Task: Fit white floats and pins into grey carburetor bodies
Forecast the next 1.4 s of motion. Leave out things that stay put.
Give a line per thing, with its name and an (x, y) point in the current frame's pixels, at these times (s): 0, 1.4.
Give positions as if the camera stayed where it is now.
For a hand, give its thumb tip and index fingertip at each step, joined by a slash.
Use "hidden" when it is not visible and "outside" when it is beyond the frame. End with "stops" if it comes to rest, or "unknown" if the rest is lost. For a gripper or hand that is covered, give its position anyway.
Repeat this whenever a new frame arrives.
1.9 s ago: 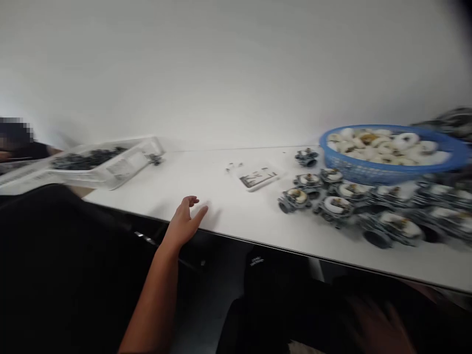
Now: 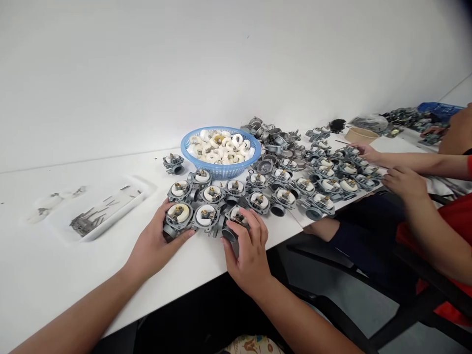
grey carburetor with cream float: (178, 216) (186, 211)
left hand: (192, 228)/(175, 203) (194, 239)/(164, 197)
right hand: (228, 237)/(227, 225) (226, 240)/(238, 226)

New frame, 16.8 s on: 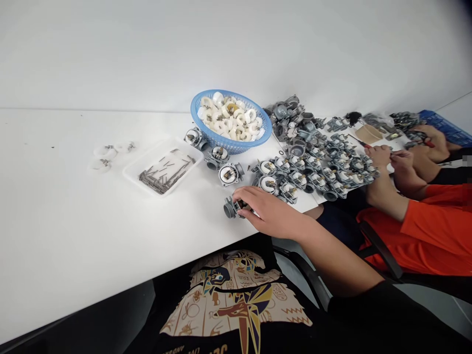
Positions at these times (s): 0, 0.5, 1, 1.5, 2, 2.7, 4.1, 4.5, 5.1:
grey carburetor body: hidden hidden outside (107, 107) (124, 162) (145, 204) hidden (146, 211) (142, 185)
right hand: (242, 209)/(233, 205) (239, 212)/(230, 194) (260, 214)/(248, 190) (189, 167)/(173, 69) (143, 196)/(103, 147) (155, 209)/(143, 195) (163, 186)/(139, 154) (222, 113)/(223, 112) (226, 109)/(221, 106)

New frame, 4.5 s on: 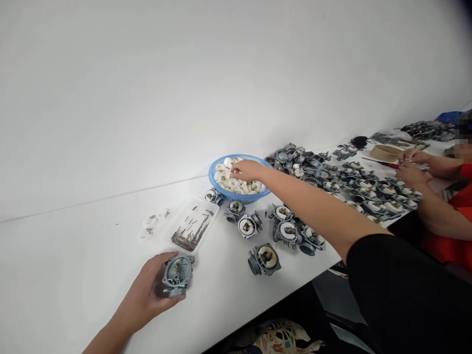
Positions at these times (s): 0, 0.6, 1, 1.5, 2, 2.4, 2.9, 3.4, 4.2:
grey carburetor body: (178, 274) (175, 248) (179, 251) (186, 256) (186, 256) (186, 256) (186, 252) stops
white plastic float: hidden (229, 162) (206, 193) (166, 257) (164, 263) (155, 260) (169, 240) (178, 245) (178, 249)
left hand: (179, 286)/(174, 255) (185, 255)/(172, 237) (188, 264)/(174, 240) (173, 268)/(159, 256) (170, 269)/(167, 251) (156, 269)/(156, 247) (158, 263)/(164, 241) (187, 270)/(176, 233) (185, 267)/(180, 240)
right hand: (232, 175)/(232, 173) (235, 170)/(230, 169) (209, 192)/(206, 187) (166, 256)/(168, 243) (162, 264)/(167, 248) (174, 251)/(160, 253) (178, 248)/(177, 247) (190, 246)/(187, 248) (191, 255)/(186, 253)

